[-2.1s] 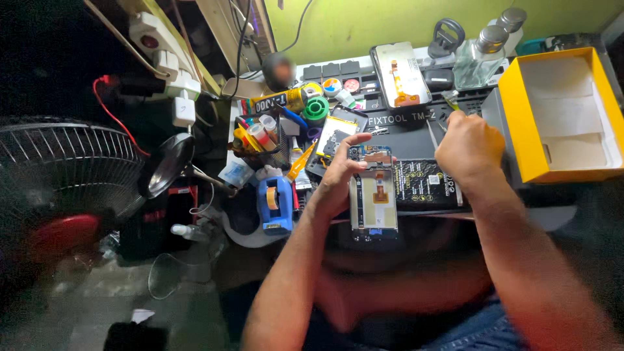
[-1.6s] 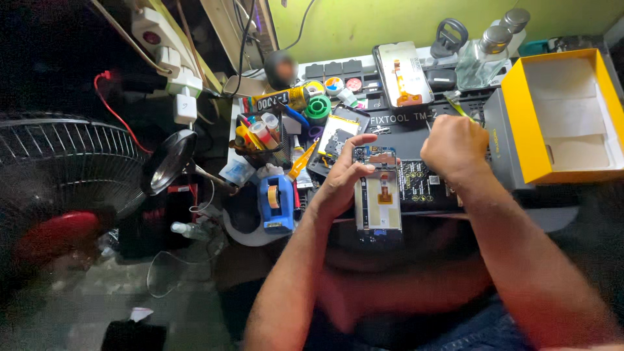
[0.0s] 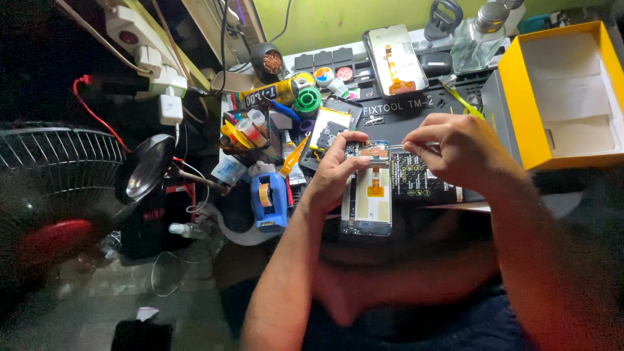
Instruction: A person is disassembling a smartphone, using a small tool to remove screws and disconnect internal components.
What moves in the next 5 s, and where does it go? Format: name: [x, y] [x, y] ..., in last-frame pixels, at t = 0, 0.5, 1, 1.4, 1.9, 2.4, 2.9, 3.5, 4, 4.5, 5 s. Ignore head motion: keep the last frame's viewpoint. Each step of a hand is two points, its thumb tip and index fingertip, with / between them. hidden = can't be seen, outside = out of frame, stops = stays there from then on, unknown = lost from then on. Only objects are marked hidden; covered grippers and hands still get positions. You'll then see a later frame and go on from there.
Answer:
metal tweezers: [411, 145] [410, 148] [406, 149] [417, 145] [404, 148] [404, 148] [425, 140] [419, 139] hidden hidden hidden
left hand: [367, 161]/[365, 140] [369, 162]/[367, 141] [370, 162]/[368, 138] [371, 163]/[369, 139] [370, 166]/[368, 142] [373, 165]/[370, 140] [375, 168]/[370, 141] [377, 175]/[368, 134] [382, 181]/[367, 130] stops
right hand: [409, 146]/[406, 149] [406, 147]/[405, 151] [397, 147]/[396, 150] [408, 137]/[408, 140] [391, 155]/[385, 146] [393, 152]/[402, 159] [408, 153]/[411, 162] [424, 132]/[421, 130] [382, 165]/[386, 140] [383, 159]/[386, 143] [384, 154]/[390, 145]

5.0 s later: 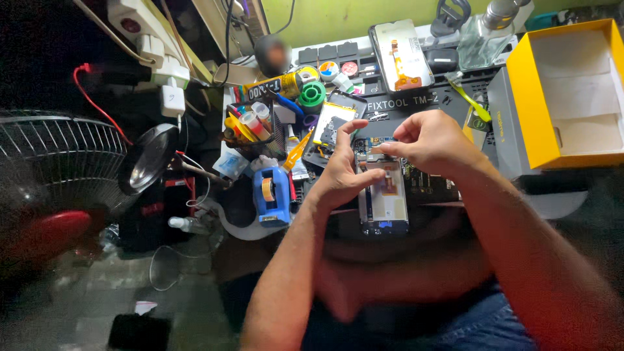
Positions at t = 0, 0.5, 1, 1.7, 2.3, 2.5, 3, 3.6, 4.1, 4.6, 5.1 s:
opened smartphone chassis: [382, 189] [381, 188] [386, 179] [412, 166] [426, 172] [404, 168] stops
phone motherboard: [379, 148] [381, 145] [416, 107] [465, 78] [407, 134] [392, 157] [382, 161] [381, 167] [379, 168] [380, 167] [374, 168]
metal tweezers: hidden hidden [429, 137] [455, 137] stops
left hand: [387, 179]/[370, 126] [390, 177]/[372, 126] [388, 170]/[370, 128] [378, 163]/[345, 153] [399, 191]/[358, 162] [381, 188]/[364, 147] [385, 184]/[371, 147] [367, 172]/[359, 153] [354, 160]/[357, 143] [360, 163]/[358, 142] [362, 167]/[359, 141]
right hand: [389, 150]/[396, 141] [393, 141]/[396, 137] [435, 104]/[427, 106] [491, 83]/[487, 80] [430, 123]/[424, 121] [414, 144]/[408, 141] [396, 150]/[393, 146] [395, 156]/[393, 152] [393, 160]/[392, 156] [396, 152]/[390, 152] [388, 168]/[384, 152]

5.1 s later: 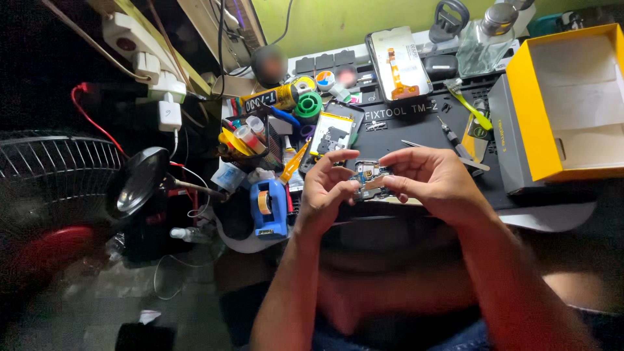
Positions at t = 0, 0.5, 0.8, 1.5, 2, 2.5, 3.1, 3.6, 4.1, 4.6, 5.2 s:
phone motherboard: [371, 181] [370, 186] [368, 186] [368, 184] [359, 175] [362, 171] [363, 172] [370, 175] [370, 175] [365, 175] [359, 164]
left hand: [358, 180]/[356, 153] [360, 188]/[357, 154] [358, 187]/[357, 156] [365, 187]/[362, 164] [355, 184]/[342, 165] [357, 187]/[342, 162] [361, 182]/[353, 169] [351, 174]/[353, 155] [349, 174]/[349, 147] [362, 187]/[355, 151] [361, 177]/[355, 147]

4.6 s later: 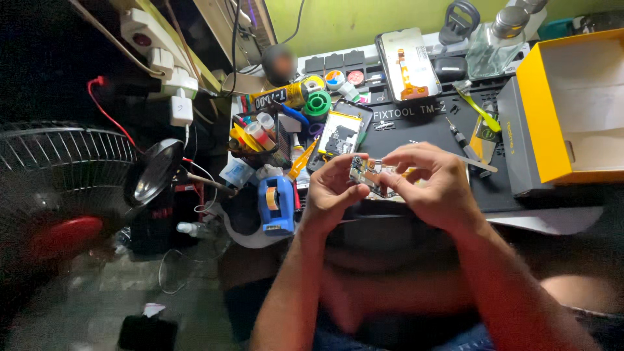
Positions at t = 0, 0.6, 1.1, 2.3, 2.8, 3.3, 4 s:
phone motherboard: [372, 175] [367, 165] [380, 158] [366, 155] [367, 149] stops
left hand: [369, 188]/[363, 152] [369, 178]/[363, 148] [386, 176]/[382, 140] [364, 154]/[369, 141] [373, 149]/[371, 130] [378, 151]/[379, 132] [371, 151]/[369, 129]
right hand: [381, 174]/[382, 164] [372, 161]/[370, 154] [374, 149]/[378, 147] [388, 141]/[384, 131] [372, 148]/[369, 137] stops

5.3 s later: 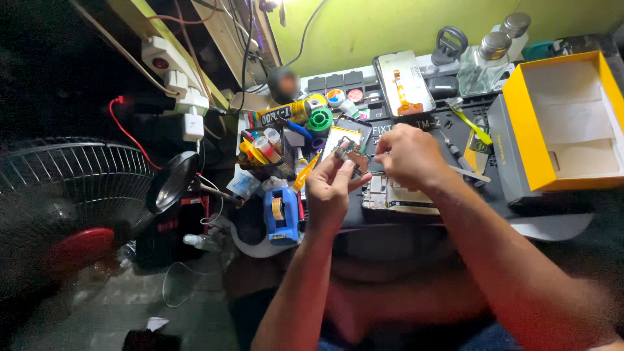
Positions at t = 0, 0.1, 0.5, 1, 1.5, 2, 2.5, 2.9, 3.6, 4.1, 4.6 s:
phone motherboard: [352, 156] [354, 157] [362, 159] [364, 165] [366, 167] [368, 165] [356, 157] [350, 159] [382, 166] [385, 176] [384, 179]
tiny module with gold connector: hidden hidden hidden hidden hidden [379, 159] [387, 143] [378, 147] [380, 149] stops
left hand: [350, 161]/[348, 142] [353, 162]/[351, 143] [356, 164]/[356, 145] [366, 166]/[367, 151] [370, 168]/[368, 153] [375, 169]/[373, 150] [355, 155]/[355, 144] [341, 161]/[344, 154] [374, 171]/[372, 166] [374, 177]/[374, 169] [370, 180]/[357, 157]
right hand: [381, 155]/[381, 153] [379, 153]/[379, 153] [389, 152]/[385, 145] [378, 171]/[379, 149] [377, 171]/[374, 166] [381, 169]/[380, 166] [389, 144]/[389, 142] [378, 139]/[374, 145] [397, 168]/[397, 160] [403, 177]/[409, 175] [401, 185]/[406, 182]

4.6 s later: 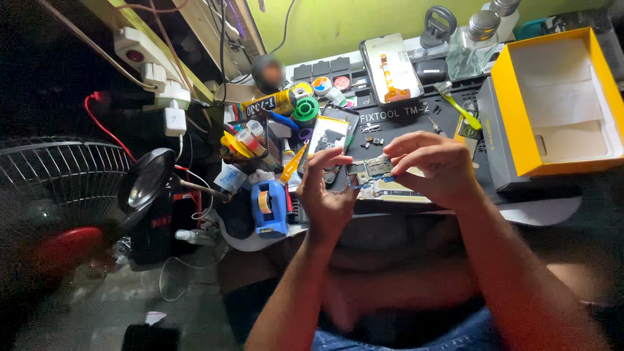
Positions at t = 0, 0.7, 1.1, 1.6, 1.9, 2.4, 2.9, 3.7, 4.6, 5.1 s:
phone motherboard: [371, 171] [369, 162] [367, 162] [371, 171] [372, 173] [372, 172] [374, 173] [377, 176] [377, 180] [376, 187]
left hand: [356, 171]/[341, 148] [373, 188]/[362, 138] [341, 166]/[363, 134] [345, 166]/[380, 151] [348, 169]/[380, 154] [348, 166]/[378, 151] [350, 169]/[380, 154] [350, 176]/[379, 152] [351, 185]/[378, 153] [358, 194]/[381, 146]
right hand: [389, 176]/[393, 172] [372, 181]/[369, 183] [400, 166]/[397, 148] [391, 167]/[385, 160] [393, 165]/[383, 162] [386, 172]/[384, 159] [386, 169]/[385, 160] [404, 150]/[388, 159] [401, 152]/[390, 165] [391, 164]/[386, 167]

